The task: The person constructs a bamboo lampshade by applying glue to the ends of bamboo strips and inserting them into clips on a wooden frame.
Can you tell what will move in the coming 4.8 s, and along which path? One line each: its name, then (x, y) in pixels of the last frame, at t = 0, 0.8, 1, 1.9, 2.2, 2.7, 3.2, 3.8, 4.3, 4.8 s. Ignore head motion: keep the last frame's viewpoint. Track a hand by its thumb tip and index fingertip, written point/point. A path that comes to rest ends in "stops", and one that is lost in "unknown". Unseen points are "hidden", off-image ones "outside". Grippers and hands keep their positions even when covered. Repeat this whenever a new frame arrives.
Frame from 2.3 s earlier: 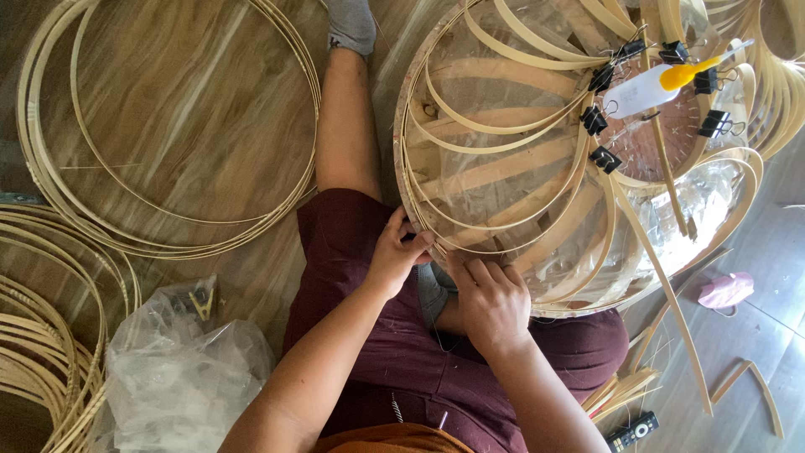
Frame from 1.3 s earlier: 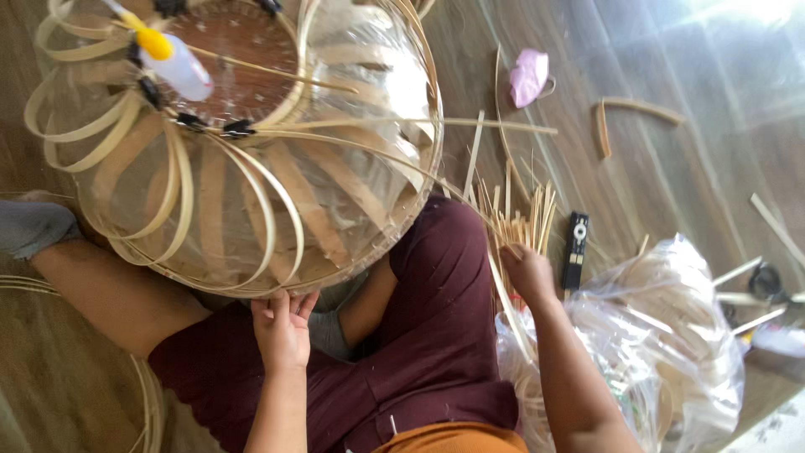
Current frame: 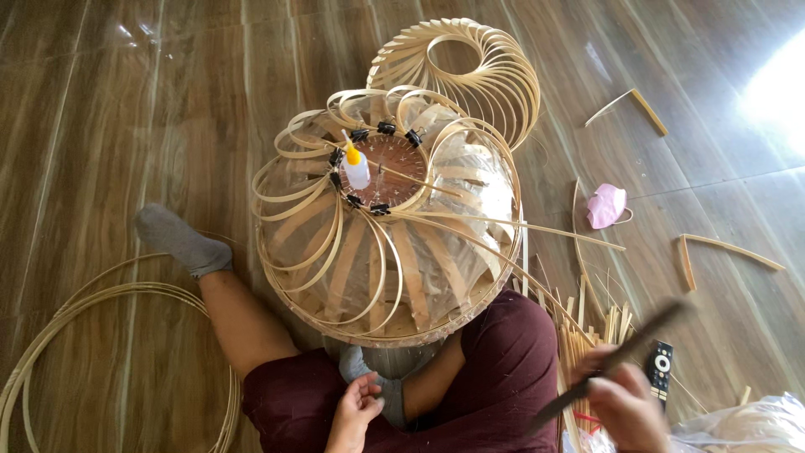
knife with wooden handle: (610, 362) (468, 358) (453, 351) (427, 353) (416, 358) (348, 349) (333, 346) (332, 345) (388, 376) (330, 404)
thin bamboo strip: (503, 258) (503, 258) (503, 258) (503, 258) (503, 258) (503, 258) (450, 272) (450, 266) (437, 271) (442, 270)
left hand: (385, 399)/(378, 371) (367, 385)/(367, 370) (367, 387)/(368, 372) (366, 389)/(367, 373) (362, 372)/(349, 340) (385, 334)/(385, 318) (372, 325)/(371, 313) (372, 323)/(369, 314) (418, 371)/(418, 357) (373, 390)/(371, 375)
right hand: (595, 387)/(589, 364) (415, 355)/(427, 339) (401, 350)/(413, 335) (385, 347)/(395, 334) (378, 346)/(388, 335) (518, 325)/(529, 309) (401, 351)/(399, 338) (404, 334)/(404, 329) (400, 354)/(403, 336) (398, 337)/(405, 335)

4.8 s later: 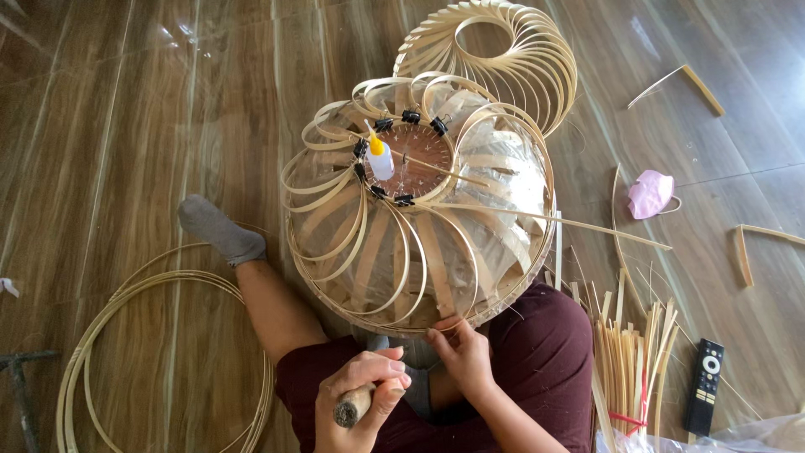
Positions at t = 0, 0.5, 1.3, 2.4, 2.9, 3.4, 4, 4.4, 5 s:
knife with wooden handle: (358, 399) (362, 387) (379, 374) (377, 355) (385, 362) (474, 393) (649, 312) hidden hidden
thin bamboo strip: (553, 220) (553, 220) (498, 245) (505, 247) (498, 250) (486, 243) stops
left hand: (402, 387)/(399, 371) (387, 392)/(379, 378) (405, 375)/(400, 366) (409, 348)/(400, 335) (426, 346)/(421, 331) (509, 393)/(516, 351) (427, 368)/(415, 327) (417, 350)/(423, 318) (412, 367)/(401, 330)
right hand: (431, 331)/(438, 329) (569, 259)/(589, 236) (468, 314)/(473, 308) (471, 319)/(478, 314) (462, 316)/(471, 312) (446, 358)/(446, 350) (628, 316)/(642, 313) (573, 349)/(581, 343) (550, 275)/(562, 261)

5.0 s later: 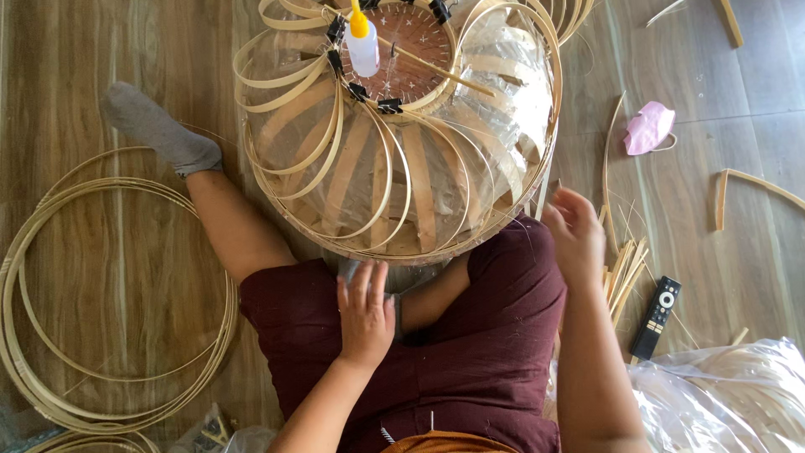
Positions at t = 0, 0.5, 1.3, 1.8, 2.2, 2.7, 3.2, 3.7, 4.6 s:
round lampshade frame with bamboo loops: (400, 116) (401, 114) (379, 122) (380, 136) stops
pair of flat bamboo strips: hidden hidden hidden hidden hidden (589, 291) (592, 275) (595, 267) (530, 299)
left hand: (393, 298)/(383, 261) (372, 288)/(378, 253) (355, 286)/(352, 266) (345, 306)/(349, 282) (340, 309)/(343, 293) (354, 292)/(355, 277) (352, 293)/(355, 279) (348, 294)/(350, 281) (429, 336)/(438, 314)
right hand: (547, 208)/(561, 193) (522, 183)/(534, 171) (577, 246)/(583, 237) (600, 289)/(602, 293) (596, 262)/(593, 265) (577, 259)/(584, 269) (586, 246)/(605, 243) (601, 213)/(605, 210) (416, 341)/(404, 336)

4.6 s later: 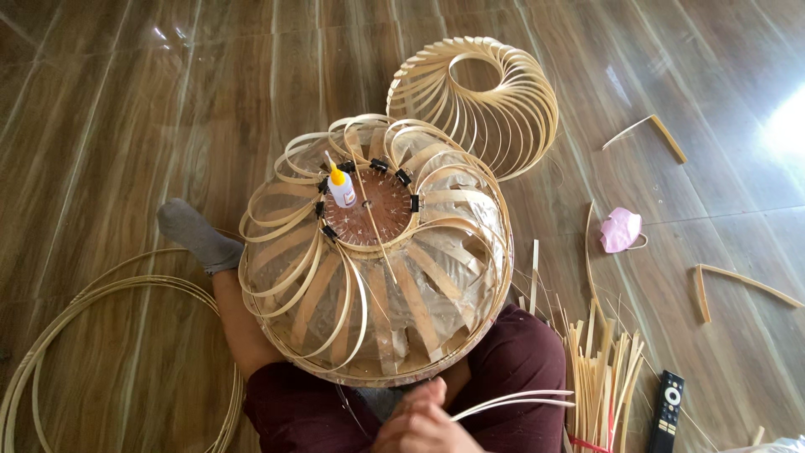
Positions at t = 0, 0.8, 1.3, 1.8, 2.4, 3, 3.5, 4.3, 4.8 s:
pair of flat bamboo strips: (509, 399) (419, 418) (414, 408) (413, 394) (419, 386) (520, 324) (465, 280) (509, 217) (520, 219)
left hand: (415, 441)/(424, 416) (355, 406)/(361, 379) (394, 394)/(401, 383) (386, 380)/(380, 361) (376, 371)/(376, 345) (399, 349)/(397, 333) (431, 361)/(434, 330) (419, 357)/(438, 329) (414, 357)/(431, 331)
right hand: (396, 442)/(384, 435) (433, 433)/(432, 418) (429, 427)/(433, 416) (428, 411)/(433, 404) (441, 405)/(437, 393) (519, 348)/(513, 335) (480, 294)/(477, 283) (514, 231)/(510, 233) (518, 226)/(515, 234)

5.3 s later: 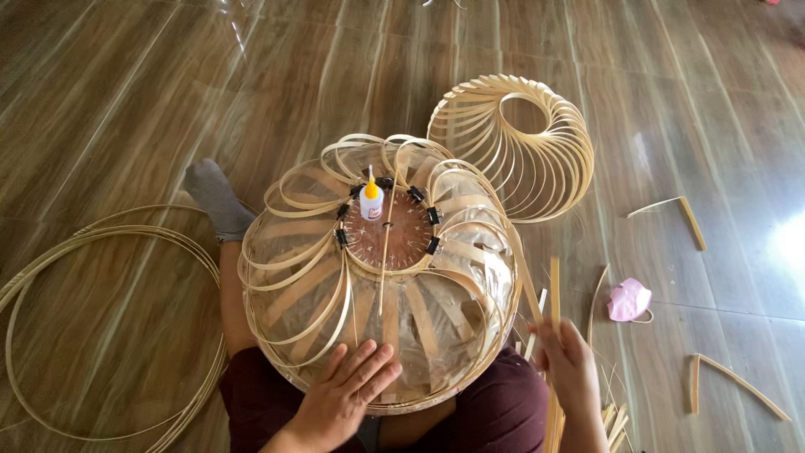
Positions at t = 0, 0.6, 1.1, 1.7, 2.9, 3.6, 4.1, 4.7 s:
pair of flat bamboo strips: (551, 315) (457, 331) (434, 343) (434, 349) (441, 361) (443, 353) (441, 359) (444, 349)
left hand: (368, 384)/(396, 361) (419, 347)/(417, 307) (423, 352)/(411, 303) (422, 352)/(410, 303) (421, 348)/(415, 306) stops
right hand: (545, 326)/(532, 330) (465, 349)/(466, 330) (445, 374)/(444, 341) (447, 388)/(445, 353) (464, 335)/(452, 311) (456, 327)/(440, 298) (461, 387)/(450, 369) (481, 340)/(476, 322)

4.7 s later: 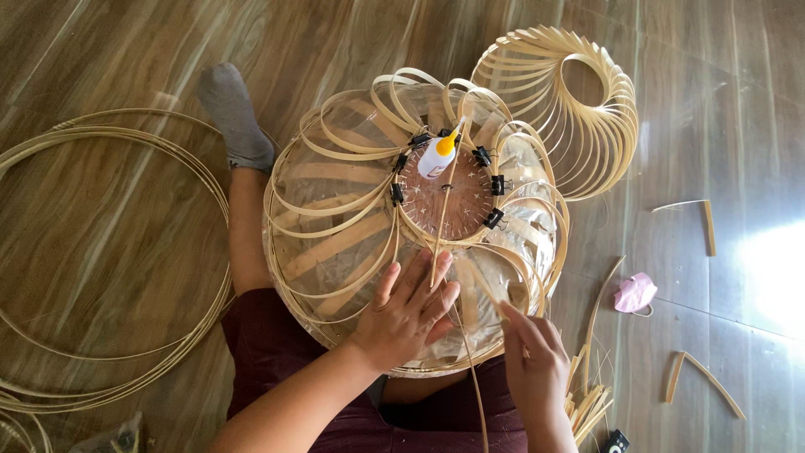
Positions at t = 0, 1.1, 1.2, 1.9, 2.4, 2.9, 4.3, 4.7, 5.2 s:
right hand: (510, 324)/(508, 304) (481, 292)/(471, 266) (483, 294)/(475, 272) (472, 357)/(470, 343) (478, 360)/(477, 340) (500, 313)/(496, 292) (498, 263)/(501, 241) (434, 188)/(486, 133) (445, 190)/(470, 146)

